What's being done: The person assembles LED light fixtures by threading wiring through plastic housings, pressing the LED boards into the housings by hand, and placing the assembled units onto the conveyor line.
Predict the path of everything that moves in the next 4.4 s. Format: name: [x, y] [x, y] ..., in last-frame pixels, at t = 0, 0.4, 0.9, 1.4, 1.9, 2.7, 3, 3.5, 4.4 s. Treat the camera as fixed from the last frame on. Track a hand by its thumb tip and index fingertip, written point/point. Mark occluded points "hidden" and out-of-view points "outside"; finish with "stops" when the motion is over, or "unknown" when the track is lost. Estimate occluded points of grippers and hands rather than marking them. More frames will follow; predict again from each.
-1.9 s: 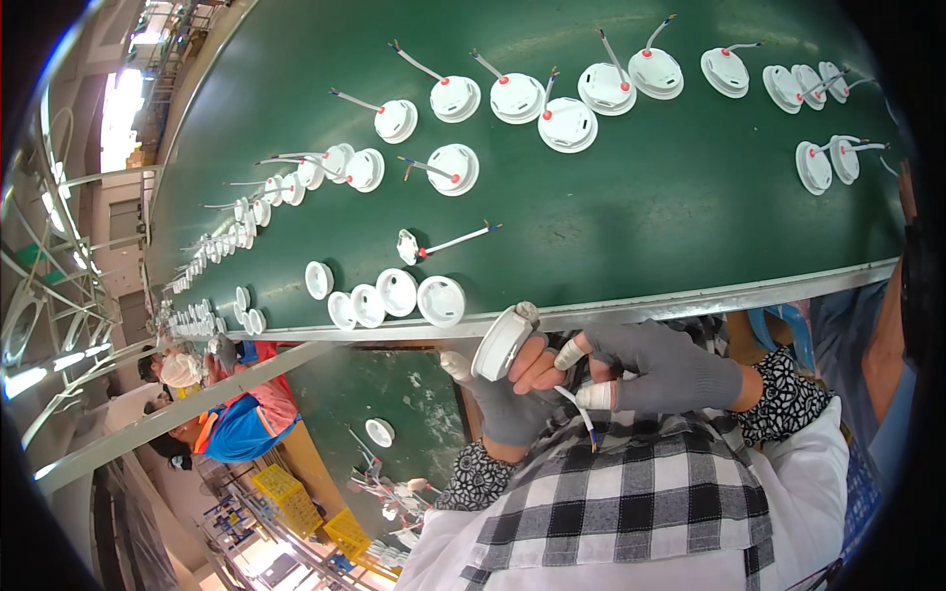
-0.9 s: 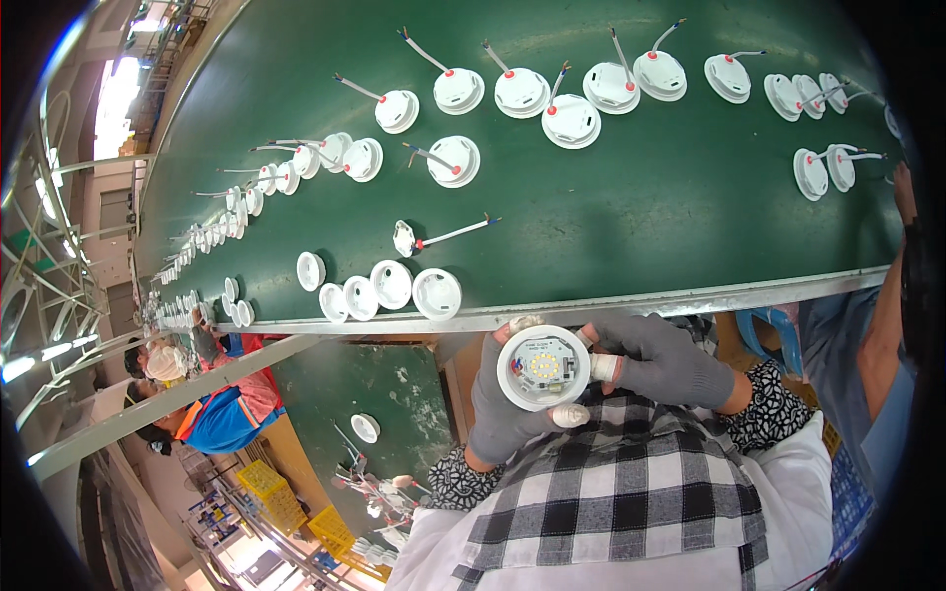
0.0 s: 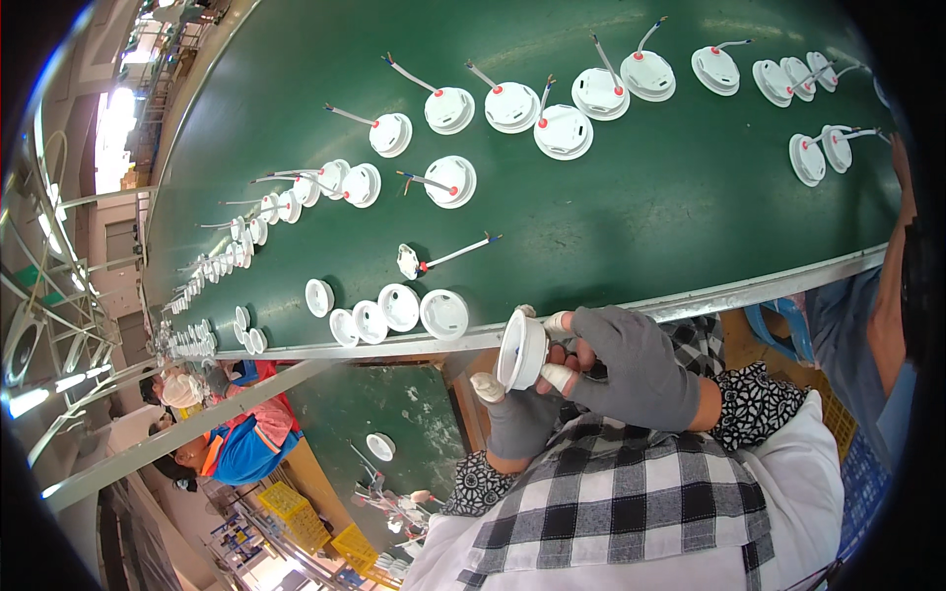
white round light fixture with LED board and cable: [522, 350] [513, 352] [514, 334] [527, 329] [591, 295] [582, 295] [587, 288] [521, 343] [487, 340]
empty white round plastic housing: [445, 315] [445, 315] [445, 315] [445, 315] [450, 314] [454, 317] [398, 393] [387, 423] [387, 423]
empty white round plastic housing: [399, 307] [399, 307] [399, 307] [399, 307] [398, 305] [399, 306] [367, 401] [361, 420] [361, 420]
left hand: [437, 390]/[536, 335] [482, 387]/[525, 328] [460, 375]/[511, 297] [577, 359]/[501, 296] [447, 315]/[406, 295] [435, 328]/[413, 322] [387, 406]/[369, 406] [560, 366]/[491, 305] [503, 386]/[458, 292]
right hand: [560, 377]/[567, 337] [553, 378]/[554, 327] [562, 348]/[559, 309] [568, 328]/[576, 308] [615, 285]/[606, 275] [600, 279]/[598, 277] [603, 273]/[603, 267] [537, 348]/[542, 315] [538, 342]/[525, 304]

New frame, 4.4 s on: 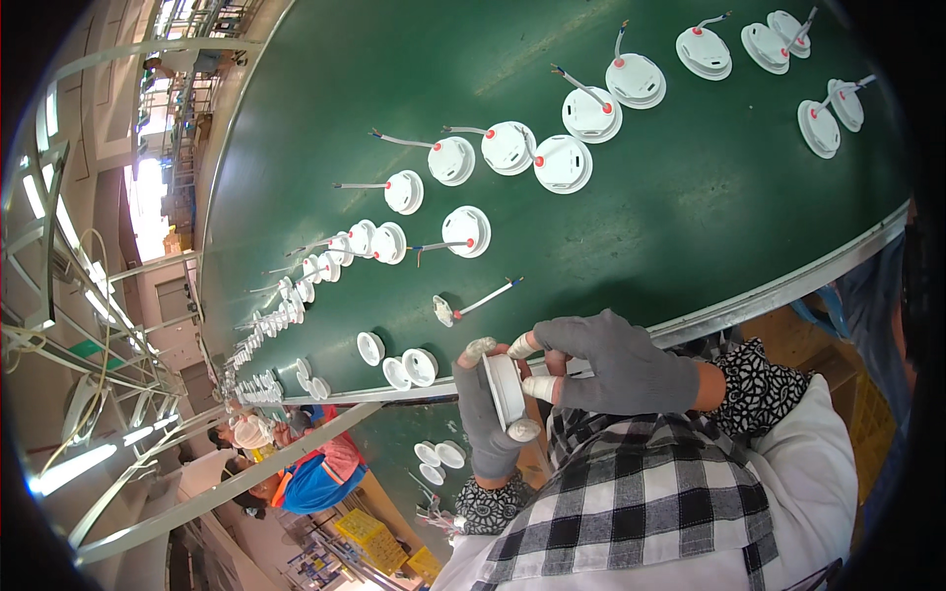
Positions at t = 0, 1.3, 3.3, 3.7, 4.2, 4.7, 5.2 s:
white round light fixture with LED board and cable: [504, 390] [499, 388] [526, 379] [521, 354] [511, 355] stops
left hand: [516, 431]/[481, 343] [460, 375]/[480, 350] [569, 414]/[502, 335] [568, 373]/[500, 317] [552, 371]/[488, 316] [519, 362]/[499, 309] [536, 375]/[497, 312]
right hand: [547, 389]/[533, 355] [535, 388]/[530, 364] [561, 358]/[550, 361] [562, 342]/[554, 333] [550, 362]/[541, 328] [540, 369]/[539, 329] [542, 352]/[538, 319]

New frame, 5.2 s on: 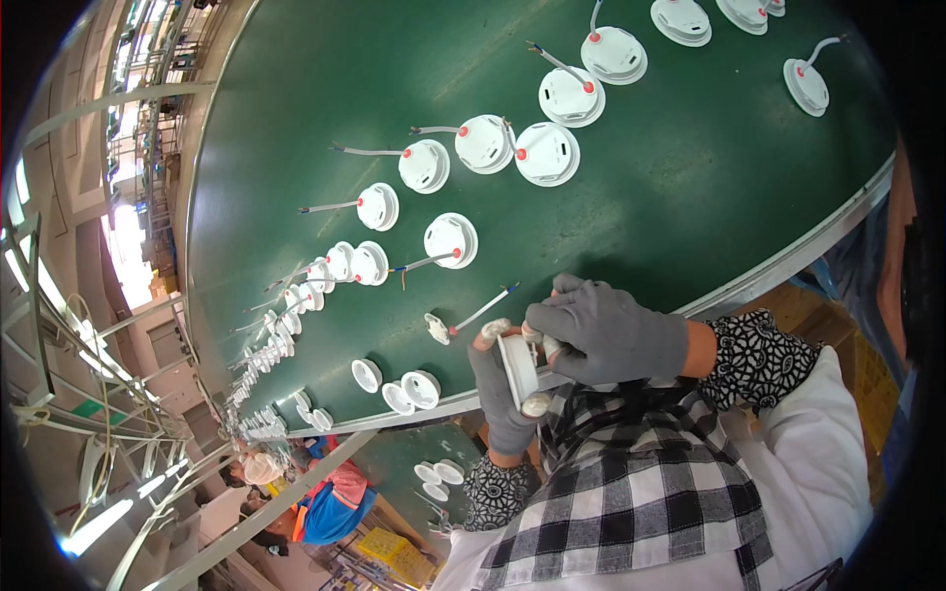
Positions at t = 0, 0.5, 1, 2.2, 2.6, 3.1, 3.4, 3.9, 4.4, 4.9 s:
white round light fixture with LED board and cable: [519, 372] [518, 376] [490, 360] [539, 414] [537, 407] [535, 417] [511, 418] [505, 415] [499, 412] [483, 427]
left hand: [546, 389]/[494, 325] [563, 387]/[486, 336] [518, 380]/[474, 318] [588, 439]/[507, 382] [587, 435]/[509, 379] [581, 448]/[518, 382] [572, 437]/[478, 388] [565, 435]/[475, 387] [555, 436]/[471, 382] [509, 434]/[464, 412]
right hand: [549, 362]/[540, 328] [550, 368]/[546, 348] [556, 313]/[544, 301] [543, 409]/[547, 390] [538, 399]/[542, 388] [524, 417]/[524, 398] [516, 440]/[519, 406] [516, 434]/[521, 402] [511, 427]/[512, 399] [501, 439]/[496, 413]

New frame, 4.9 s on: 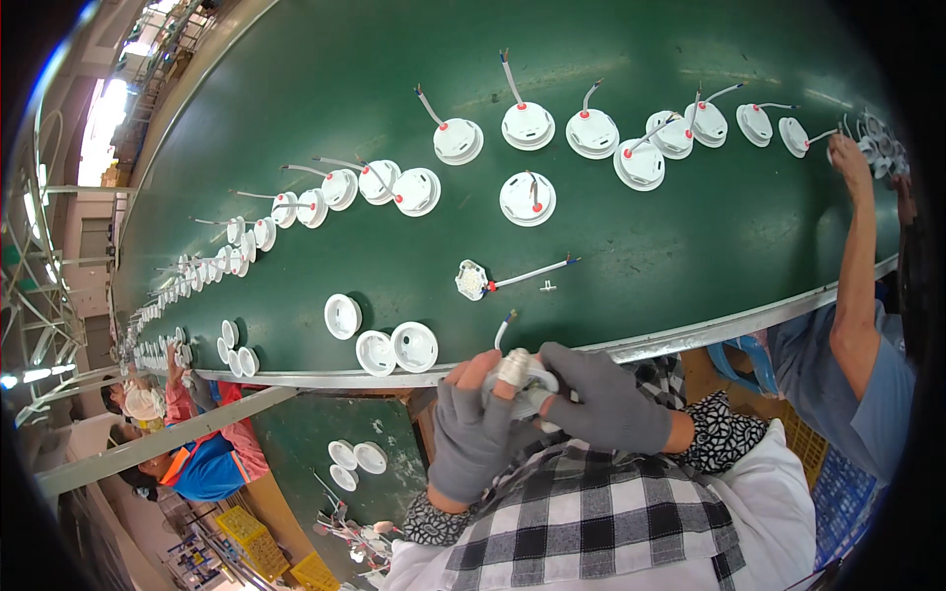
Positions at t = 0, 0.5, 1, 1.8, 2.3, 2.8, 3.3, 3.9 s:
white round light fixture with LED board and cable: [520, 389] [437, 369] [513, 362] [515, 341] [514, 362] [517, 367] [510, 368] [535, 464]
small white plastic clip: [547, 287] [547, 285] [547, 284] [544, 323] [542, 355] hidden hidden hidden
left hand: [531, 408]/[517, 362] [414, 374]/[446, 336] [504, 331]/[520, 326] [529, 332]/[530, 316] [456, 326]/[521, 315] [455, 338]/[525, 313] [449, 356]/[515, 315] [538, 545]/[564, 386]
right hand: [544, 404]/[539, 375] [556, 296]/[554, 280] [559, 290]/[562, 278] [545, 331]/[542, 318] [563, 367]/[549, 344] [554, 368]/[549, 346] [549, 364]/[540, 345] [600, 421]/[551, 429]

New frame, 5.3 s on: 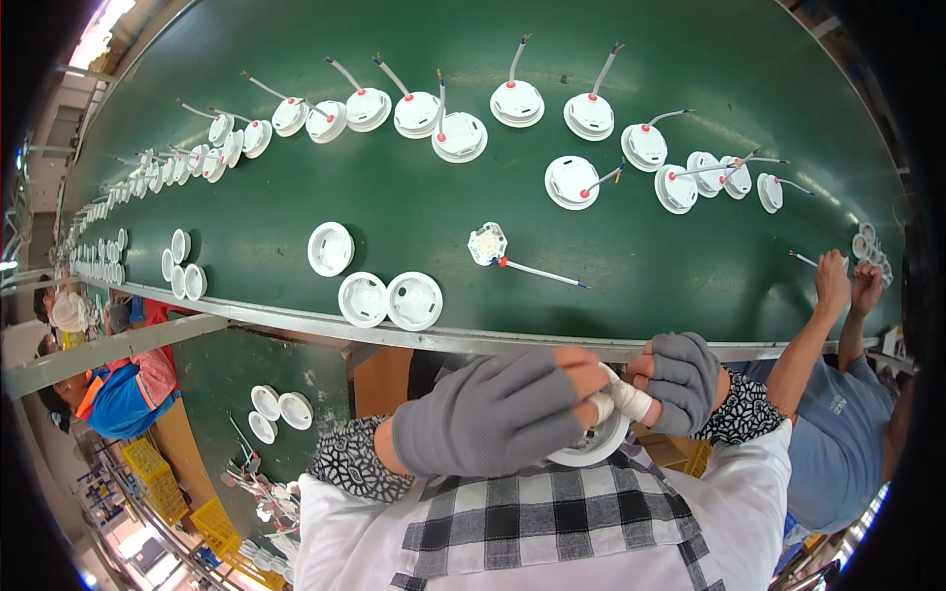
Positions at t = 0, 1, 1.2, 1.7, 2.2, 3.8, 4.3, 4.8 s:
white round light fixture with LED board and cable: [591, 431] [515, 326] [514, 328] [512, 330] [498, 331] [567, 248] [686, 237] [660, 242]
LED board with grey cable and red grommet: [488, 244] [488, 244] [488, 244] [488, 244] [488, 244] [488, 244] [490, 235] [468, 261]
left hand: [568, 426]/[603, 388] [510, 343]/[519, 311] [510, 347]/[518, 311] [509, 347]/[523, 316] [513, 357]/[498, 335] [516, 275]/[534, 259] [500, 265]/[520, 238] [488, 277]/[482, 253]
right hand: [632, 405]/[609, 390] [542, 346]/[545, 313] [540, 345]/[542, 313] [532, 346]/[534, 318] [531, 333]/[533, 279] [606, 266]/[591, 266] [658, 283]/[656, 266] [623, 246]/[603, 238]

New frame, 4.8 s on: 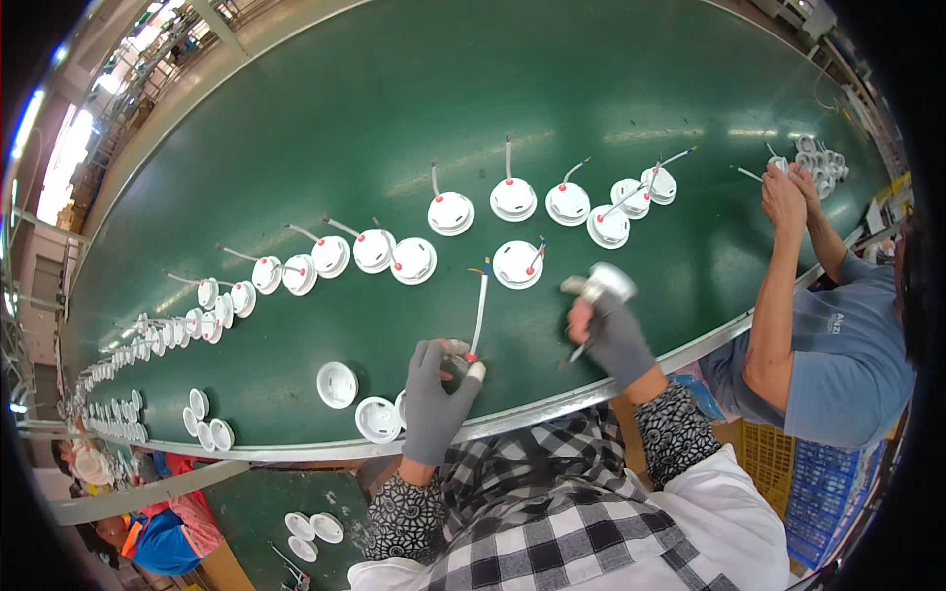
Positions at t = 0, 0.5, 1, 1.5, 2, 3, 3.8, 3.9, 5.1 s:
white round light fixture with LED board and cable: [610, 284] [648, 231] stops
LED board with grey cable and red grommet: [455, 362] [486, 367] [522, 373] [508, 406] [539, 365] [552, 326] [488, 361] [489, 359] [476, 467]
empty white round plastic housing: [404, 408] [404, 408] [404, 408] [404, 408] [404, 408] [404, 408] [462, 399] [462, 399] [390, 431]
left hand: [477, 369]/[465, 352] [494, 399]/[478, 361] [404, 390]/[396, 357] [485, 435]/[511, 430] [459, 442]/[449, 430] [328, 398]/[315, 373] [441, 414]/[431, 375] [442, 415]/[432, 375] [434, 445]/[373, 405]
right hand: [581, 300]/[563, 300] [514, 381]/[514, 386] [534, 373]/[507, 369] [514, 407]/[505, 408] [536, 353]/[539, 365] [557, 308]/[548, 318] [486, 360]/[481, 350] [490, 357]/[484, 347] [490, 488]/[486, 471]

